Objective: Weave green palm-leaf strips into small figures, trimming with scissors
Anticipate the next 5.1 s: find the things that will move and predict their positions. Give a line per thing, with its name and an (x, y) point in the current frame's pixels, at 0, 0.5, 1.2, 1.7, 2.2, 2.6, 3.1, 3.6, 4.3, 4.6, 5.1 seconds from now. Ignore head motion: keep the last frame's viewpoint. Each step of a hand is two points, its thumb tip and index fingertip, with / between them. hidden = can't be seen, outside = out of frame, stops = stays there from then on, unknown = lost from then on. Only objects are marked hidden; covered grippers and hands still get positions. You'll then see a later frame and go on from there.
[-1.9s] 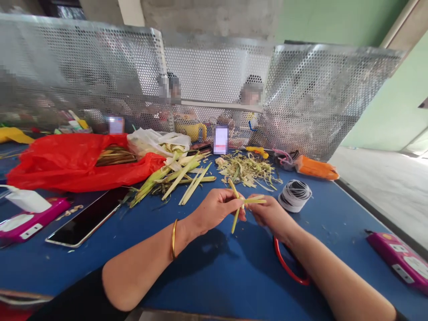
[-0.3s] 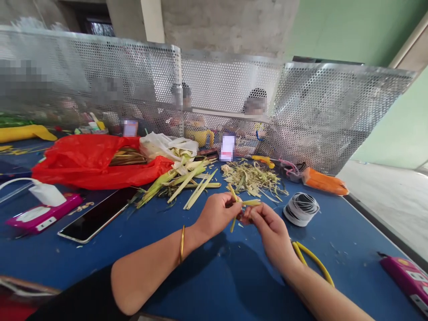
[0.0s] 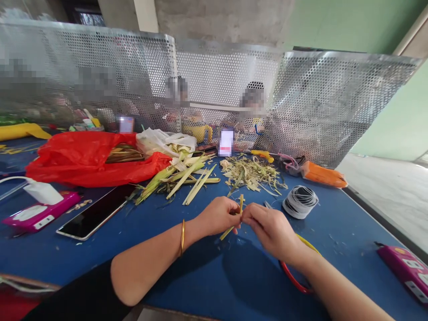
woven palm-leaf figure: (239, 215) (238, 211) (235, 197) (235, 204) (242, 202) (241, 213) (236, 197) (234, 203) (241, 203) (236, 203) (243, 205)
left hand: (242, 217)/(240, 226) (242, 217)/(242, 224) (239, 199)/(239, 199) (241, 208)/(239, 209) (246, 206)/(243, 203) (239, 218)/(238, 217) (237, 201)/(235, 200) (236, 207)/(234, 204) (243, 206)/(241, 203) (238, 211)/(236, 210) (247, 208)/(242, 205)
right hand: (247, 219)/(246, 228) (250, 216)/(245, 225) (247, 211)/(244, 220) (250, 213)/(250, 226) (247, 207)/(252, 216) (253, 211)/(250, 221) (245, 210)/(246, 221) (249, 208)/(252, 216) (244, 208)/(247, 218) (247, 212)/(245, 221) (245, 211)/(248, 218)

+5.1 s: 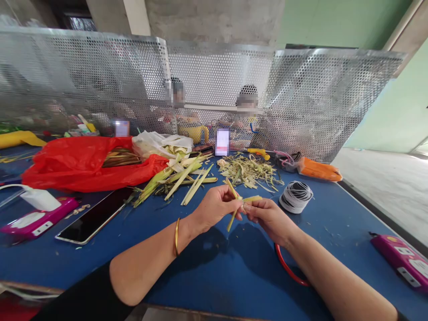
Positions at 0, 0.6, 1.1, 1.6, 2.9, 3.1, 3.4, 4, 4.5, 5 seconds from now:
left hand: (243, 204)/(239, 202) (233, 218)/(233, 217) (244, 208)/(238, 205) (240, 203)/(238, 203) (233, 196)/(234, 195) (236, 201)/(238, 200) stops
right hand: (241, 207)/(244, 214) (244, 213)/(244, 222) (243, 209)/(246, 215) (242, 206)/(239, 203) (241, 207)/(239, 197) (238, 212)/(234, 206) (240, 207)/(241, 212) (240, 205)/(240, 210) (245, 201)/(239, 201) (242, 204)/(243, 214)

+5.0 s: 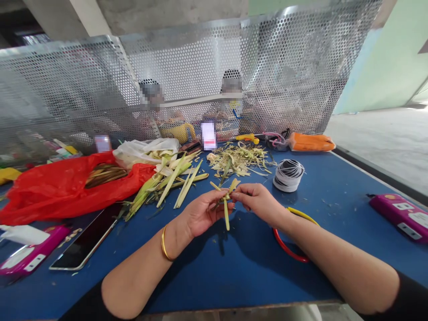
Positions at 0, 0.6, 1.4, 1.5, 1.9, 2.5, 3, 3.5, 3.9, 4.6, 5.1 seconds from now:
woven palm-leaf figure: (225, 197) (228, 198) (221, 192) (220, 191) (217, 190) (213, 185) (212, 186) (214, 186) (213, 188) (209, 173) (208, 172)
red and yellow handled scissors: (289, 231) (289, 231) (283, 218) (285, 215) (293, 215) (260, 214) (260, 214) (259, 208) (255, 211) (250, 188) (249, 199)
left hand: (226, 193)/(230, 192) (231, 192)/(232, 194) (224, 189)/(223, 192) (222, 187)/(222, 190) (218, 183)/(219, 186) (216, 180)/(216, 182) (217, 181)/(216, 183) (217, 182)/(217, 183) (218, 183)/(219, 184) (211, 163)/(210, 164) (206, 168)/(210, 166)
right hand: (231, 195)/(235, 204) (232, 193)/(235, 200) (282, 215)/(274, 205) (297, 227)/(283, 208) (296, 225)/(289, 204) (252, 235)/(248, 209) (251, 235)/(248, 210) (250, 231)/(247, 208) (239, 221)/(240, 205) (236, 184)/(234, 183) (253, 175)/(233, 192)

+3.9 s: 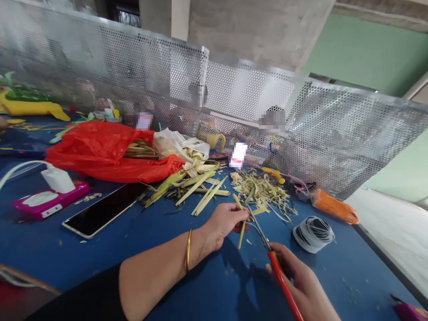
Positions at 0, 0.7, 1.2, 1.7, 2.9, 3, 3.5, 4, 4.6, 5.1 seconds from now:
woven palm-leaf figure: (245, 217) (244, 199) (237, 195) (239, 200) (240, 200) (241, 201) (245, 210) (244, 217) (244, 219) (244, 210)
red and yellow handled scissors: (274, 258) (281, 226) (285, 230) (285, 234) (290, 230) (290, 229) (285, 227) (279, 235) (276, 238) (287, 226)
left hand: (251, 214)/(252, 215) (249, 191)/(248, 190) (238, 190)/(240, 190) (242, 195)/(245, 194) (239, 194)/(243, 196) (239, 195)/(244, 197) (249, 202)/(249, 205) (250, 209)/(253, 214) (252, 211)/(253, 216) (246, 203)/(247, 205)
right hand: (264, 266)/(262, 246) (274, 226)/(262, 219) (293, 225)/(267, 232) (284, 229)/(261, 240) (289, 222)/(265, 232) (289, 221)/(267, 233) (271, 231)/(263, 223) (267, 245)/(260, 234) (264, 243)/(258, 238) (273, 229)/(267, 221)

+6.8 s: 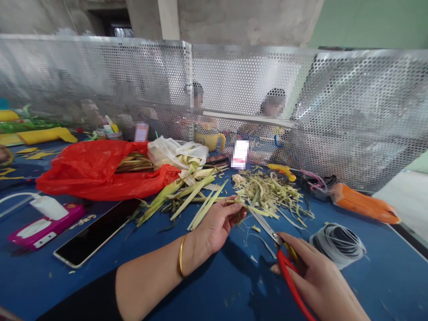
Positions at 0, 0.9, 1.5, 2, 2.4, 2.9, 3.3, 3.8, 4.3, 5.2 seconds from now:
woven palm-leaf figure: (239, 204) (240, 205) (240, 206) (237, 201) (237, 203) (239, 205) (248, 212) (258, 233) (266, 235) (265, 237)
red and yellow handled scissors: (284, 252) (283, 255) (288, 250) (290, 246) (283, 252) (273, 273) (274, 276) (274, 282) stops
left hand: (242, 206)/(237, 198) (242, 205)/(238, 199) (226, 192)/(238, 200) (239, 203)/(237, 196) (238, 201)/(234, 196) (239, 201)/(236, 194) (250, 212)/(245, 203) (264, 228)/(258, 227) (269, 242)/(262, 241) (263, 239)/(259, 244)
right hand: (275, 261)/(274, 233) (274, 262)/(271, 237) (279, 248)/(282, 233) (279, 254)/(279, 232) (274, 261)/(272, 237) (276, 283)/(264, 256) (275, 255)/(268, 245) (258, 237)/(258, 245) (265, 238)/(263, 245) (267, 236)/(265, 243)

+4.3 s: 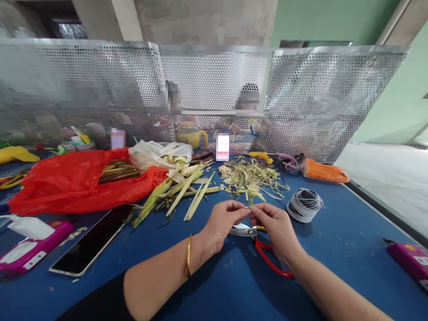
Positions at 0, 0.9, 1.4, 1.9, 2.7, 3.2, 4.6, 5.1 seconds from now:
woven palm-leaf figure: (250, 205) (250, 208) (249, 205) (244, 203) (231, 196) (233, 196) (222, 188) (227, 191)
left hand: (252, 210)/(248, 211) (248, 209)/(246, 214) (247, 209)/(248, 217) (246, 201)/(244, 203) (229, 191)/(232, 195) (231, 190)/(234, 196) (220, 183)/(226, 186) (223, 186)/(231, 189)
right hand: (249, 207)/(249, 214) (252, 207)/(251, 213) (251, 208)/(249, 216) (247, 216)/(248, 225) (274, 238)/(258, 224) (280, 249)/(256, 222) (272, 216)/(246, 236) (267, 213)/(243, 233)

